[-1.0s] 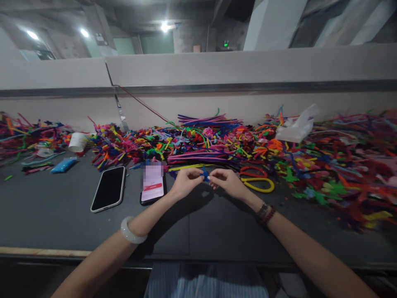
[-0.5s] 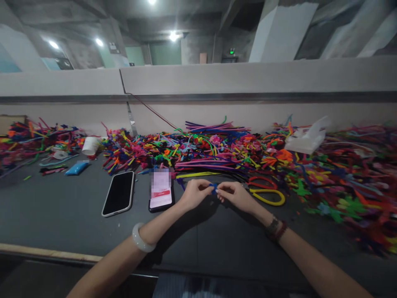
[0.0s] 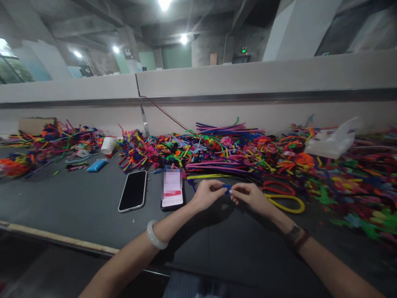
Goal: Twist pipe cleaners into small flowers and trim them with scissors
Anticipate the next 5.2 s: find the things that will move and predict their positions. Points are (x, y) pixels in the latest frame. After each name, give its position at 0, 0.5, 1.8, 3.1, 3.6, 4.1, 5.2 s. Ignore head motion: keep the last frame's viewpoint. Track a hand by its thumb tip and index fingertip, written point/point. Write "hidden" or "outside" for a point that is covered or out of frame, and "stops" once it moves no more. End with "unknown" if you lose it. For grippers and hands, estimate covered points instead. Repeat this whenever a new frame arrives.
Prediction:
left hand: (226, 191)/(228, 191) (226, 189)/(225, 187) (226, 188)/(224, 185) (226, 186)/(224, 187) (220, 177)/(232, 189) (221, 179)/(232, 192) (230, 191)/(227, 193)
right hand: (228, 192)/(229, 196) (230, 189)/(229, 192) (229, 189)/(228, 191) (232, 191)/(227, 186) (234, 192)/(229, 197) (233, 193)/(231, 201) (230, 189)/(226, 187)

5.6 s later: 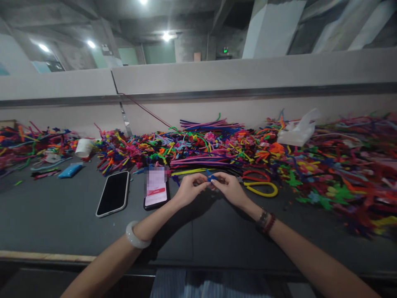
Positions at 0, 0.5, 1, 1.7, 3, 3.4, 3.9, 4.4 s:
left hand: (211, 183)/(209, 184) (210, 184)/(209, 186) (210, 185)/(208, 186) (210, 182)/(209, 186) (210, 181)/(209, 180) (210, 182)/(210, 183) (206, 176)/(208, 179) (210, 184)/(212, 187)
right hand: (211, 181)/(209, 180) (212, 184)/(210, 187) (213, 182)/(212, 185) (213, 179)/(211, 180) (210, 184)/(209, 187) (210, 185)/(209, 188) (211, 182)/(210, 185) (211, 187)/(211, 190)

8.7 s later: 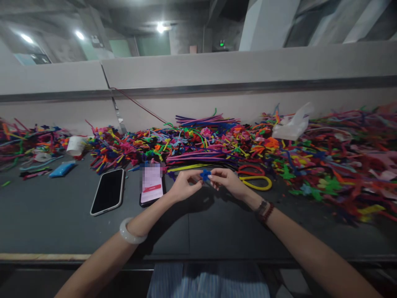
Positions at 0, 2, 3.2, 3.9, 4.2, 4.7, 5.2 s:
blue pipe cleaner flower: (205, 175) (196, 166) stops
scissors with red and yellow handles: (243, 175) hidden (249, 172) (241, 188) stops
left hand: (203, 182)/(207, 175) (195, 169)/(194, 171) (191, 168)/(192, 167) (193, 169)/(193, 172) stops

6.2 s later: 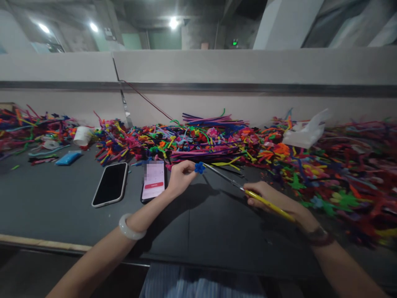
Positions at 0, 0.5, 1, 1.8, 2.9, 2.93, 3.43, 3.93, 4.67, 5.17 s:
scissors with red and yellow handles: (246, 191) (245, 171) (245, 176) (244, 184) (242, 184) stops
right hand: (244, 202)/(253, 202) (251, 194)/(258, 200) (251, 201)/(255, 204) (247, 204)/(257, 206) (255, 209)/(258, 206) (255, 210)/(259, 207) (254, 210)/(259, 208) (251, 209)/(260, 208) (246, 198)/(251, 196) unknown

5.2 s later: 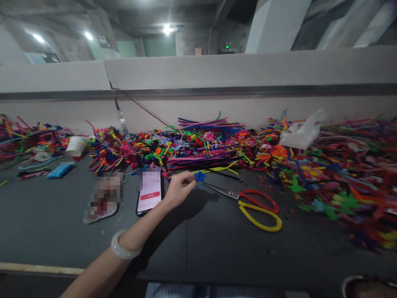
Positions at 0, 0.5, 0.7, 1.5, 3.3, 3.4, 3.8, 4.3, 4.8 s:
blue pipe cleaner flower: (200, 176) (199, 178) (198, 178) (193, 171) (194, 172) stops
scissors with red and yellow handles: (241, 199) (241, 199) (239, 199) (250, 188) (243, 193) (243, 193) (243, 192) stops

